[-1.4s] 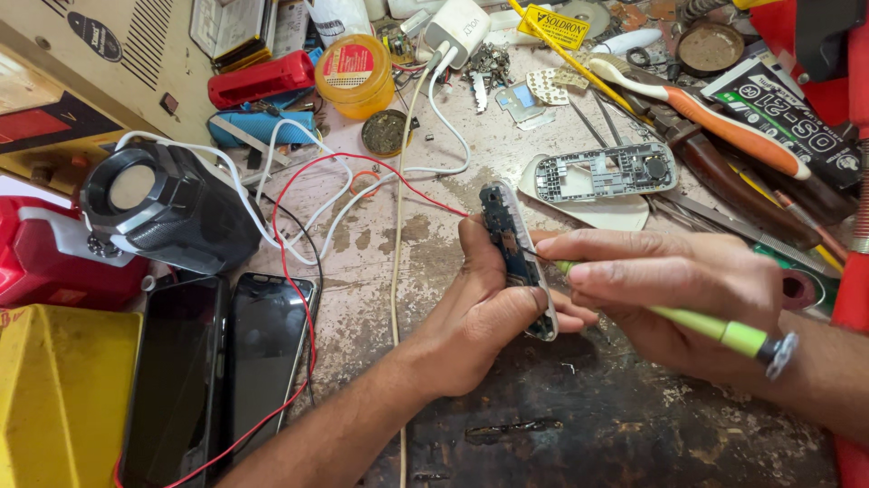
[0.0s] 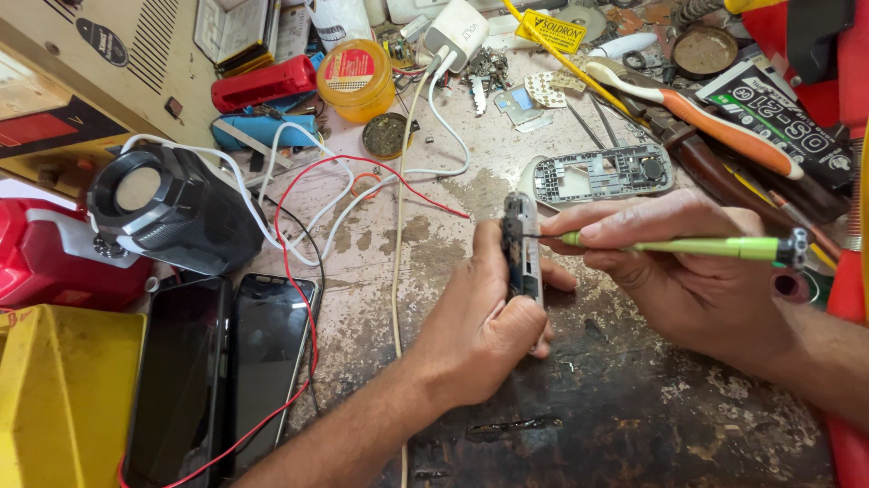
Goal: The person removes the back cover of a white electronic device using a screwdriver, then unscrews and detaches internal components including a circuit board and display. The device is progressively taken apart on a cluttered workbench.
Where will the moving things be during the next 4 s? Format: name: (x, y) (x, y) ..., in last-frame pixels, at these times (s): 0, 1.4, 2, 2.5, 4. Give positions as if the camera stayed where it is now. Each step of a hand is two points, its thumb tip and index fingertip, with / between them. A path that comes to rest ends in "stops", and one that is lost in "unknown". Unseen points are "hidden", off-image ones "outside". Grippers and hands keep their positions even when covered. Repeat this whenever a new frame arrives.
blue phone circuit board with display: (515, 251) (478, 231) (507, 247) (544, 247) (534, 207)
white phone front cover with keypad: (534, 255) (595, 175) (584, 181) stops
green screwdriver: (679, 245) (661, 164) (641, 189) (666, 194) (667, 175)
left hand: (531, 298)/(529, 238) (471, 246)/(511, 174) (499, 264)/(519, 204) (546, 265)/(560, 228) (535, 249)/(530, 196)
right hand: (597, 260)/(600, 228) (644, 163)/(636, 154) (584, 233)/(597, 201) (596, 237)/(634, 215) (599, 234)/(645, 195)

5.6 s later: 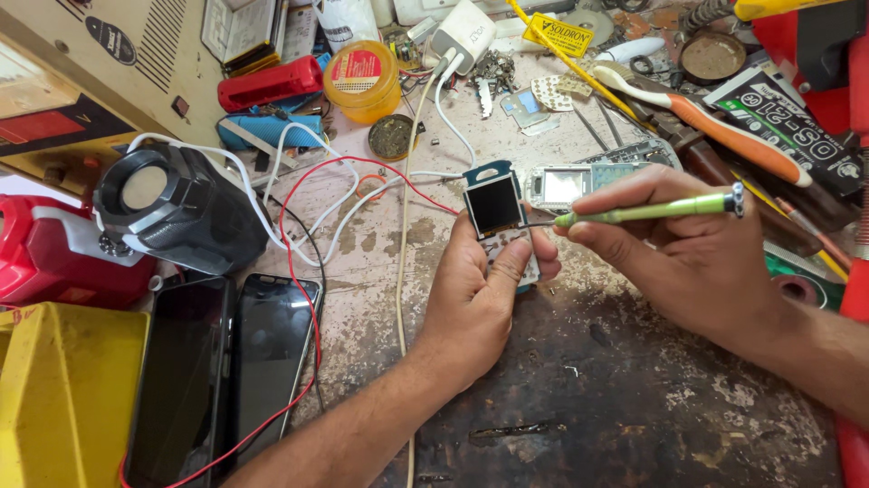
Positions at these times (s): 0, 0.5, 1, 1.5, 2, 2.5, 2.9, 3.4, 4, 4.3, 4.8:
blue phone circuit board with display: (500, 226) (504, 228) (490, 229) (505, 227) (499, 229) (483, 225) (540, 214) (562, 175) (544, 238) (501, 339) (521, 277)
green screwdriver: (641, 213) (638, 202) (622, 223) (639, 187) (680, 130) (617, 150) (577, 174) (533, 211) (568, 299) stops
black portable speaker: (179, 207) (179, 207) (179, 207) (179, 207) (179, 207) (179, 207) (179, 207) (179, 207) (228, 200) (210, 200) (200, 197)
left hand: (525, 243)/(525, 225) (529, 244)/(530, 224) (518, 235)/(523, 228) (521, 246)/(524, 223) (515, 244)/(519, 220) (524, 248)/(505, 213) (537, 261)/(519, 172) (504, 213)/(486, 224) (308, 207)/(206, 168) (272, 221)/(121, 148) (257, 221)/(124, 157)
right hand: (585, 236)/(584, 213) (591, 226)/(579, 210) (572, 245)/(570, 224) (603, 207)/(590, 199) (638, 169)/(647, 172) (624, 196)/(647, 140) (561, 281)/(563, 212) (598, 232)/(589, 229) (589, 269)/(585, 243) (554, 345)/(551, 316) (573, 278)/(571, 249)

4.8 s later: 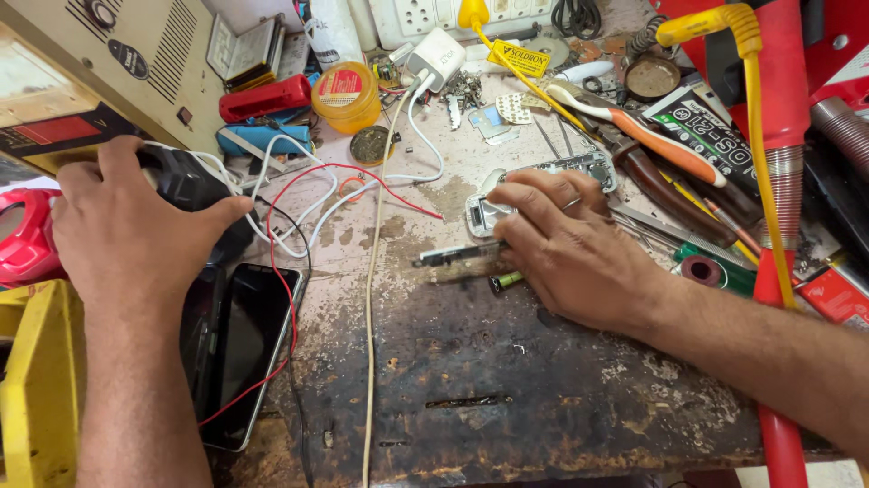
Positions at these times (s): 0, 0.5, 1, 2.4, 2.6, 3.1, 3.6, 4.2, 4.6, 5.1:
black portable speaker: (190, 190) (116, 130) (138, 179) (155, 209) stops
orange jar with red label: (346, 98) (346, 98) (346, 98) (346, 98) (346, 98) (377, 94) (361, 93) (339, 92) stops
left hand: (239, 211)/(127, 152) (166, 149)/(52, 88) (182, 177)/(113, 97) (156, 186)/(117, 144) (166, 182)/(140, 148) (396, 102)/(384, 80) (386, 51)/(390, 29) (438, 43)/(393, 22) (441, 33)/(391, 21) (454, 24)/(400, 15)

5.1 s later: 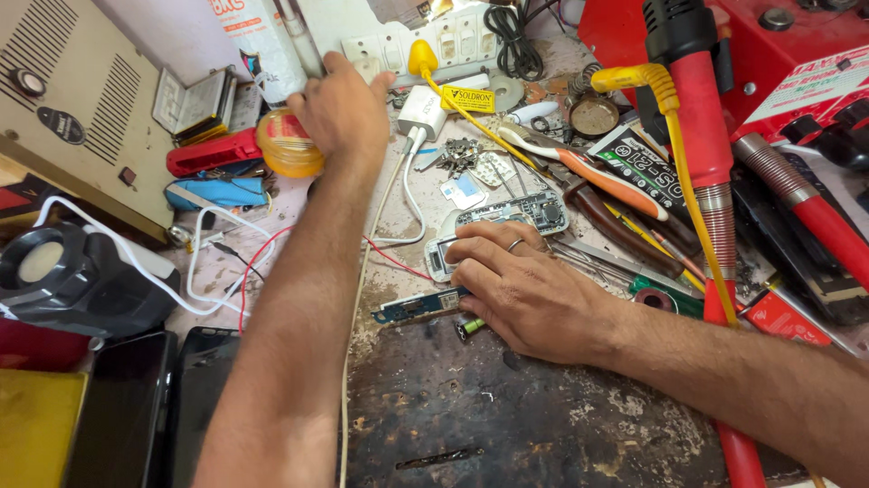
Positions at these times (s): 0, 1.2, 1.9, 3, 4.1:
left hand: (394, 79)/(341, 73) (381, 149)/(317, 86) (430, 148)/(356, 78) (30, 444)/outside outside
right hand: (467, 308)/(461, 282) (467, 315)/(462, 290) (466, 316)/(463, 290) (458, 328)/(451, 297) (459, 326)/(446, 292)

